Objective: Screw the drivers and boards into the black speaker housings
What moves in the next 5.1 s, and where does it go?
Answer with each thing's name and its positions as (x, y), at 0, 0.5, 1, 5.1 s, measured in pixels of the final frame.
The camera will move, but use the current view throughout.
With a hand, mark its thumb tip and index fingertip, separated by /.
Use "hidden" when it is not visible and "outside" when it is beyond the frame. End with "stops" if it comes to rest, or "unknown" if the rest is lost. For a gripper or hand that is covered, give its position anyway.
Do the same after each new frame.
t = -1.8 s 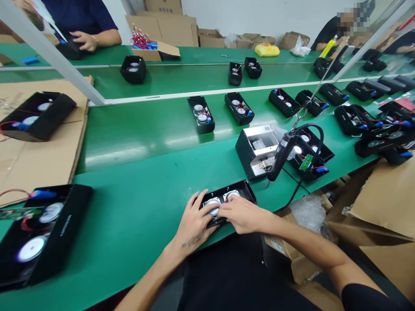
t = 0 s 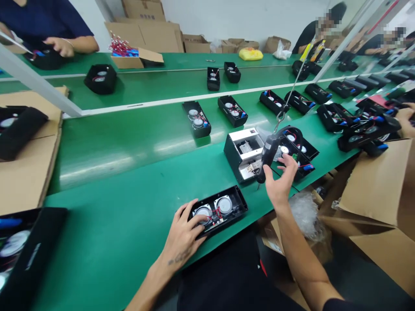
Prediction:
black electric screwdriver: (267, 157) (296, 163) (270, 153) (225, 231)
black speaker housing: (217, 213) (222, 207) (223, 208) (208, 209)
left hand: (206, 230)/(204, 230) (202, 227)/(203, 229) (205, 225)/(205, 228) (207, 223)/(217, 216)
right hand: (262, 166)/(273, 156) (270, 161)/(277, 157) (251, 159)/(257, 154) (198, 240)/(202, 232)

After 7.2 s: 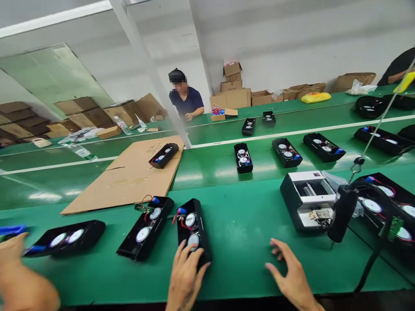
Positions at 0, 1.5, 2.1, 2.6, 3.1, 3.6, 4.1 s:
black electric screwdriver: (342, 214) (342, 214) (342, 214) (342, 214) (342, 214) (342, 214) (360, 221)
black speaker housing: (193, 232) (268, 236) (270, 241) (273, 236) (274, 238) (275, 242) (277, 242)
left hand: (202, 257)/(204, 251) (246, 259)/(253, 257) (256, 267)/(267, 259) (262, 253)/(257, 247) (264, 251)/(255, 248) (261, 262)/(259, 260) (261, 263)/(259, 261)
right hand: (269, 262)/(271, 243) (270, 255)/(260, 256) (275, 277)/(269, 272) (267, 249)/(258, 240) (268, 248)/(255, 236) (296, 232)/(297, 218) (336, 217)/(341, 215)

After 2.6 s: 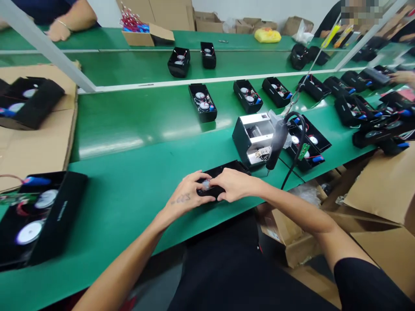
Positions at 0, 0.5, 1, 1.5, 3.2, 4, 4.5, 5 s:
black electric screwdriver: (277, 145) (277, 145) (277, 145) (287, 152) (253, 183) (242, 189) hidden hidden
black speaker housing: (220, 182) (220, 183) (221, 189) (220, 192) (221, 189) (222, 187) (223, 188) (215, 192)
left hand: (214, 199)/(209, 196) (215, 197)/(207, 198) (214, 206)/(212, 205) (214, 207)/(212, 206) (218, 204)/(218, 202) (215, 204)/(219, 202) (217, 203)/(223, 196) (209, 207)/(208, 207)
right hand: (218, 195)/(209, 190) (218, 194)/(207, 187) (242, 173)/(244, 160) (272, 153)/(276, 151) (215, 198)/(223, 183) (207, 201)/(216, 189) unknown

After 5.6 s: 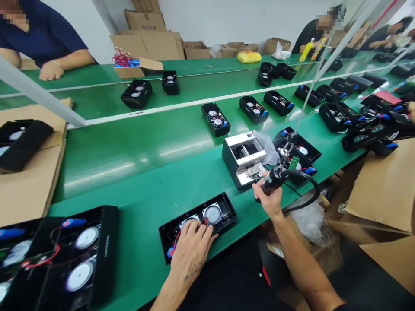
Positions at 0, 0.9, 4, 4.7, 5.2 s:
black electric screwdriver: (272, 181) (282, 166) (262, 168) stops
black speaker housing: (198, 226) (203, 224) hidden (172, 118) (172, 118)
black speaker housing: (84, 257) (84, 257) (84, 257) (84, 257) (149, 254)
left hand: (213, 230)/(212, 228) (222, 225)/(216, 228) unknown
right hand: (252, 184)/(259, 178) (257, 170)/(264, 163) (255, 198)/(263, 189) (245, 211)/(247, 204) (191, 261)/(195, 229)

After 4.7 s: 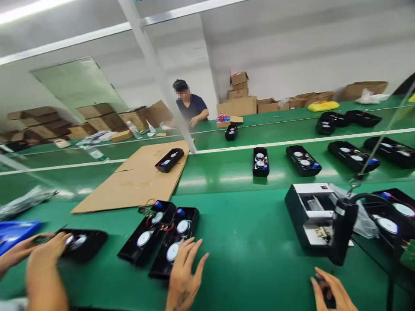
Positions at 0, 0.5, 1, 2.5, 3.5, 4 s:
black speaker housing: (175, 242) (214, 262) (273, 263) (275, 261) (277, 249) (274, 249)
left hand: (204, 255)/(204, 242) (240, 268)/(243, 253) (246, 281)/(250, 275) (260, 282)/(264, 274) (265, 275)/(263, 267) (265, 269)/(259, 262)
right hand: (313, 280)/(316, 271) (242, 299)/(253, 263) (300, 288)/(296, 252) (280, 287)/(274, 285) (271, 270)/(264, 263) (266, 266)/(259, 252)

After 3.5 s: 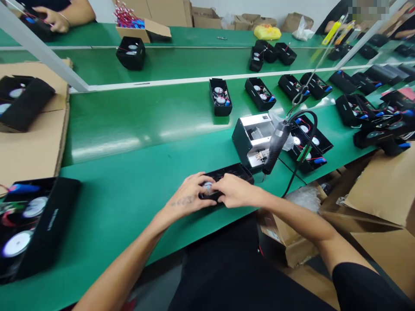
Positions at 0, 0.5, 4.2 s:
black speaker housing: (224, 184) (222, 186) (217, 194)

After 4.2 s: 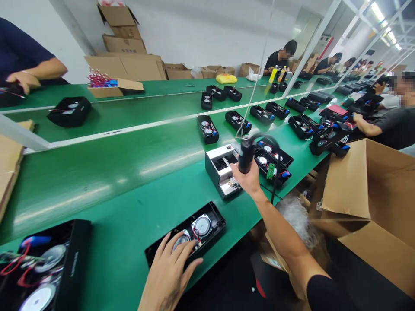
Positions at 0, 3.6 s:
black speaker housing: (188, 238) (171, 141)
black speaker housing: (52, 270) (38, 304)
left hand: (197, 254)/(196, 242) outside/(92, 298)

